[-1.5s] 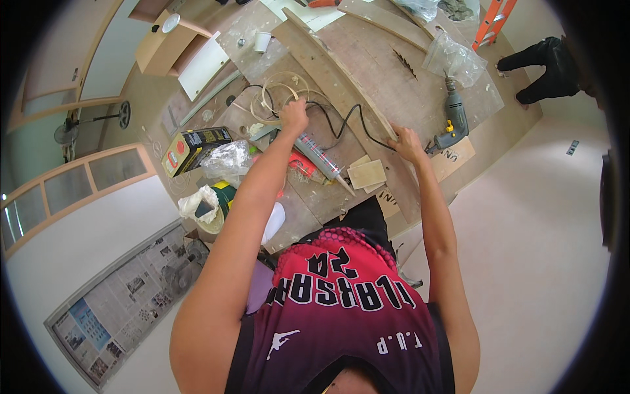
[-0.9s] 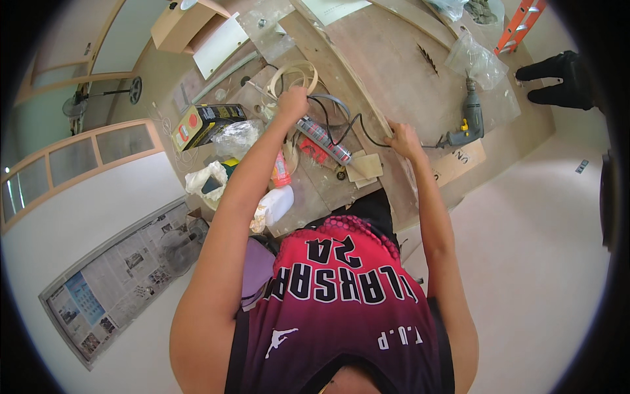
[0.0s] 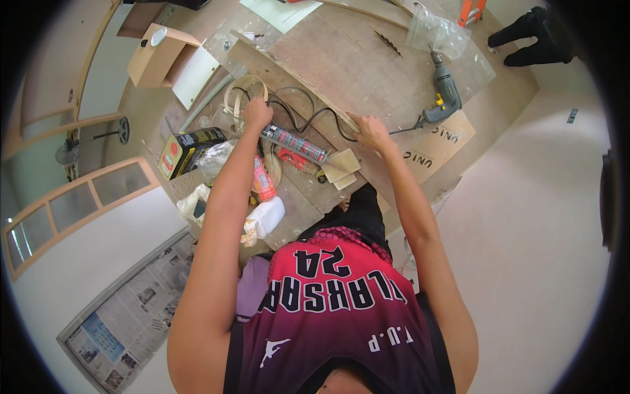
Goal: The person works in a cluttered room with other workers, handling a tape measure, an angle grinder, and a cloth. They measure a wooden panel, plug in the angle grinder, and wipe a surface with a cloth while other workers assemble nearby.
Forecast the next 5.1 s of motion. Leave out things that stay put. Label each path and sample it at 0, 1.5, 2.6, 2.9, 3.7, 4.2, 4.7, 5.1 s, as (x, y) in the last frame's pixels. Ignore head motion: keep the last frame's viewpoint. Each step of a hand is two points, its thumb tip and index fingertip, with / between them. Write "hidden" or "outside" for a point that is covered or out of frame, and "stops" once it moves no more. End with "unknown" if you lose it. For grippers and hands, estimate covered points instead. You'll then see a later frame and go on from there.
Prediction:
long L-shaped wooden panel: (313, 104) (316, 104) (320, 112) (321, 116) (341, 119) (343, 104) (329, 94) (336, 92)
left hand: (266, 109)/(262, 104) (274, 109)/(264, 92) (266, 108)/(266, 102) (266, 109)/(266, 106) (278, 102)/(265, 90) (292, 253)/(298, 250) (329, 262)/(333, 258) (309, 248)/(313, 248)
right hand: (354, 133)/(350, 114) (389, 181)/(388, 158) (385, 175)/(378, 152) (386, 183)/(380, 160) (391, 177)/(389, 153) (398, 164)/(400, 145) (427, 192)/(430, 185) (415, 189)/(414, 188)

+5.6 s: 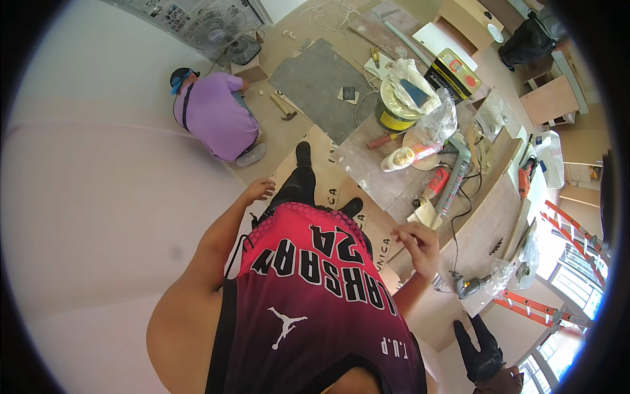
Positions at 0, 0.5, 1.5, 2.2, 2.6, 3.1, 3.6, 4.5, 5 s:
black tape measure with green blade: (480, 10) (480, 10) (480, 10) (480, 10) (480, 10) (480, 10) (479, 14) outside outside
left hand: (273, 186)/(275, 185) (255, 148)/(257, 149) (296, 20)/(297, 25) outside outside (455, 16)/(465, 18) (464, 19)/(468, 17) outside (384, 6)/(393, 17)
right hand: (400, 234)/(397, 230) (311, 114)/(309, 109) outside (394, 26)/(396, 31) (353, 37)/(351, 43) (361, 12)/(358, 14) outside/(346, 3) (322, 4)/(320, 6) (384, 3)/(383, 9)

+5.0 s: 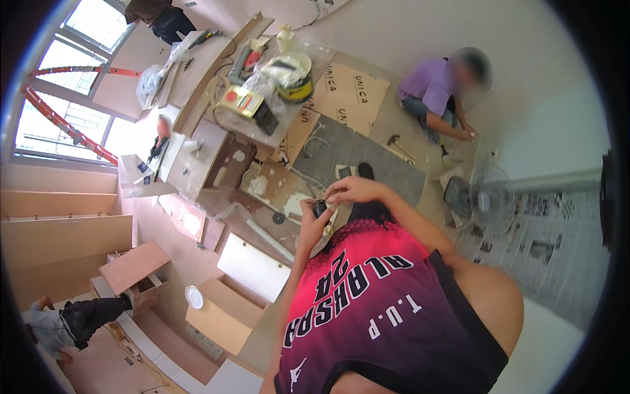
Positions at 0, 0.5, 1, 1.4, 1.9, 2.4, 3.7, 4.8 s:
black tape measure with green blade: (320, 208) (378, 74) (362, 30) (336, 16) outside (262, 19) (192, 46) (177, 41)
left hand: (331, 208)/(317, 201) (383, 105)/(367, 95) (376, 39)/(369, 42) (344, 20)/(343, 27) (296, 18)/(304, 17) (253, 41)/(261, 38) (227, 63)/(229, 64) (216, 36)/(220, 43)
right hand: (333, 200)/(331, 198) (375, 101)/(376, 100) outside outside outside outside/(242, 3) (196, 47)/(195, 51) (179, 47)/(179, 48)

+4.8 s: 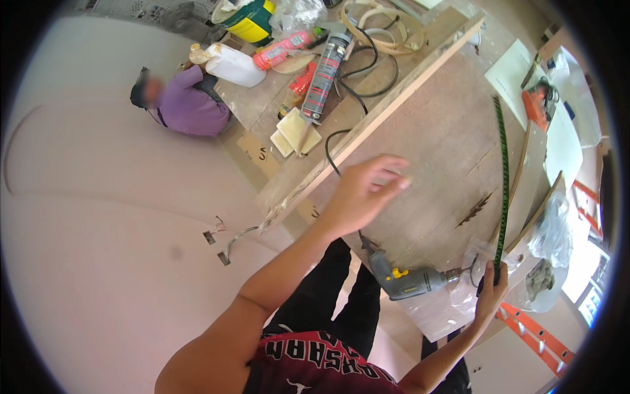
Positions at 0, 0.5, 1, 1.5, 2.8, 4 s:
black tape measure with green blade: (489, 283) (486, 250) (483, 247) (483, 247) hidden hidden
green and yellow tub topped with cloth and scraper: (247, 17) (247, 17) (247, 17) (247, 17) (254, 16) (280, 39)
black and yellow rectangular tin: outside outside outside outside outside (313, 39)
left hand: (406, 185)/(403, 164) (249, 139)/(237, 129) (239, 121)/(227, 96) (223, 109)/(234, 104) (257, 24)/(280, 23) (271, 41)/(279, 42)
right hand: (491, 264)/(490, 267) (490, 223)/(510, 220) (408, 153)/(426, 134) (376, 164)/(388, 144) outside (305, 41)/(324, 45)

